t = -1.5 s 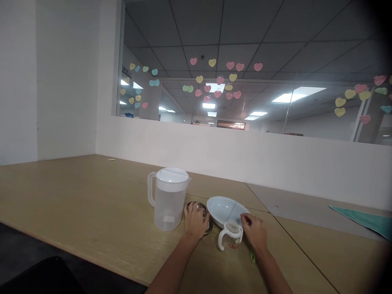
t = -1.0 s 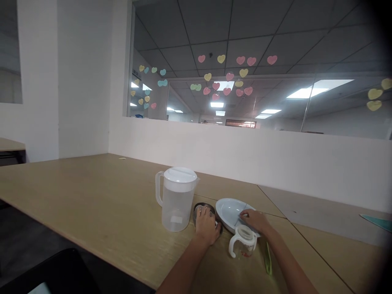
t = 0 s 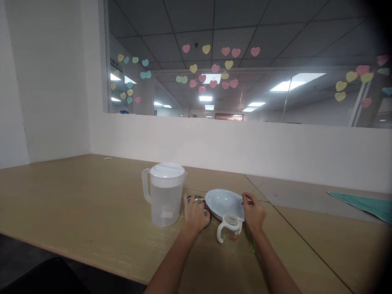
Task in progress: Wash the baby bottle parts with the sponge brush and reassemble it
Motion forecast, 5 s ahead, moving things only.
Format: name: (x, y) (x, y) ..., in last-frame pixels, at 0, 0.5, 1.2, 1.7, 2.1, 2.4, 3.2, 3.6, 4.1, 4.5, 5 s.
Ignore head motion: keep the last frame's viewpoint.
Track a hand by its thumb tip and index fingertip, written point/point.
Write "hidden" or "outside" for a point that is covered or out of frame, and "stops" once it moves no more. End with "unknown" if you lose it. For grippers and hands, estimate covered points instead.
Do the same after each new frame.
thin wire straw brush: (241, 203) (242, 201) (244, 199) (242, 201) (237, 202) (237, 200) (231, 202) (233, 201) (234, 204) (241, 203) (241, 201)
clear straw insert with disc: hidden (208, 187) (215, 198) (220, 204) (220, 203) (222, 203) (222, 204) (225, 203) (229, 206) (226, 206) (224, 204)
left hand: (208, 210)/(206, 207) (205, 191)/(205, 188) (215, 198)/(220, 197) (219, 203)/(222, 203) (218, 202)/(222, 202) (218, 203)/(223, 203) (220, 204)/(224, 204) (222, 204)/(225, 203) (227, 207)/(230, 205) (223, 205)/(226, 203) (221, 204)/(224, 202)
right hand: (245, 194)/(244, 194) (248, 195)/(258, 187) (249, 197)/(248, 191) (236, 202)/(231, 199) (244, 201)/(238, 200) (238, 200)/(232, 200) (240, 201)/(235, 201) (231, 204)/(231, 199) (231, 204)/(231, 201) (241, 200)/(240, 199) (247, 198)/(244, 194)

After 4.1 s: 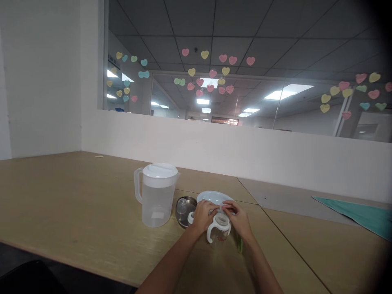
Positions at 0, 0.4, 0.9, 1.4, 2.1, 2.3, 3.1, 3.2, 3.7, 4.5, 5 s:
thin wire straw brush: (225, 206) (231, 205) (231, 203) (226, 204) (229, 205) (226, 205) (232, 206) (228, 206) (235, 203) (240, 211) (231, 207)
clear straw insert with disc: (220, 207) (218, 208) (216, 206) (221, 207) (221, 208) (222, 207) (222, 208) (221, 207) (224, 208) (226, 212) (217, 204)
right hand: (222, 206)/(222, 203) (232, 202)/(230, 200) (237, 200)/(235, 196) (229, 202)/(227, 195) (232, 203)/(230, 200) (226, 205)/(224, 203) (231, 203)/(230, 205) (226, 204)/(225, 207) (231, 204)/(230, 207) (254, 204)/(253, 209) (236, 205)/(234, 208)

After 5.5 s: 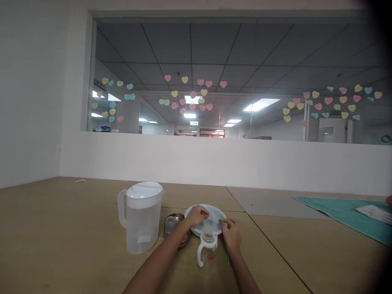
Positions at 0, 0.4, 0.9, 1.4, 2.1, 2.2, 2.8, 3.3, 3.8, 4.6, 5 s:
thin wire straw brush: (217, 223) (214, 223) (220, 222) (208, 221) (212, 223) (213, 224) (214, 224) (213, 224) (211, 223) hidden hidden
clear straw insert with disc: (209, 216) (207, 188) (216, 216) (221, 227) (214, 232) (214, 233) (211, 234) stops
white collar ring with nipple: (181, 236) (181, 236) (181, 236) (181, 236) (181, 236) (181, 236) (186, 235) (185, 233) (191, 215) (211, 216) (218, 217)
left hand: (209, 217)/(210, 218) (209, 191)/(209, 190) (216, 216)/(219, 216) (218, 230)/(220, 225) (213, 236)/(218, 228) (213, 237)/(217, 227) (183, 227)/(186, 224) (186, 231)/(186, 232) (189, 221)/(194, 218) (208, 218)/(210, 215) (215, 219)/(219, 218)
right hand: (221, 220)/(221, 222) (222, 221)/(219, 222) (221, 222)/(220, 222) (222, 223)/(221, 223) (223, 223)/(221, 224) (223, 223)/(221, 223) (224, 223)/(223, 224) (224, 223)/(223, 225) (222, 217)/(221, 219) (209, 218)/(209, 211) (220, 211)/(216, 211)

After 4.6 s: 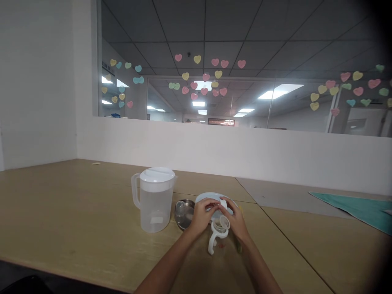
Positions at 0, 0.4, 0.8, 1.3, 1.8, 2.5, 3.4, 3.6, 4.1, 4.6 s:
white collar ring with nipple: (223, 204) (231, 205) (233, 202) (233, 207) (221, 224) (220, 220) (221, 221) (221, 221) (221, 220) (218, 219)
left hand: (220, 205)/(221, 203) (227, 207)/(231, 206) (221, 203)/(224, 198) (227, 237)/(228, 219) (222, 234)/(221, 214) (222, 234)/(219, 210) (223, 235)/(221, 211) (222, 236)/(220, 211) (221, 234)/(219, 210) (221, 232)/(218, 212)
right hand: (221, 205)/(220, 199) (232, 199)/(228, 199) (233, 200)/(232, 197) (232, 204)/(232, 200) (218, 223)/(218, 215) (221, 214)/(219, 213) (222, 213)/(219, 216) (224, 214)/(219, 210) (229, 212)/(225, 209) (226, 220)/(222, 218)

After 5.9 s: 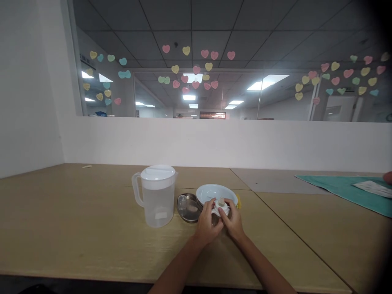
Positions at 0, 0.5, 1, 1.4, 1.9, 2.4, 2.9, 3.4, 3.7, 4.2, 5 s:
left hand: (220, 219)/(217, 200) (220, 220)/(218, 200) (220, 220)/(218, 201) (220, 220)/(217, 201) (220, 220)/(218, 201) (219, 220)/(217, 200) (220, 220)/(217, 200) (220, 221)/(218, 200) (220, 219)/(216, 198) (214, 213)/(216, 199) (222, 220)/(217, 199)

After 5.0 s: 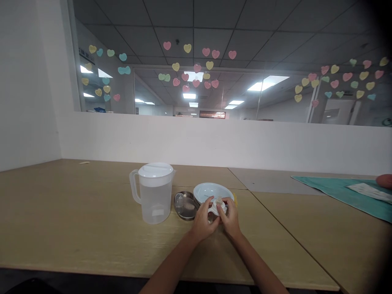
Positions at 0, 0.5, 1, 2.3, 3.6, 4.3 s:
clear bottle cap: (179, 200) (179, 199) (186, 192) (215, 199) (215, 201) (217, 201)
left hand: (218, 218)/(214, 197) (190, 200)/(190, 190) (191, 196)/(188, 187) (215, 210)/(219, 198) (216, 212)/(219, 200) (218, 217)/(213, 198)

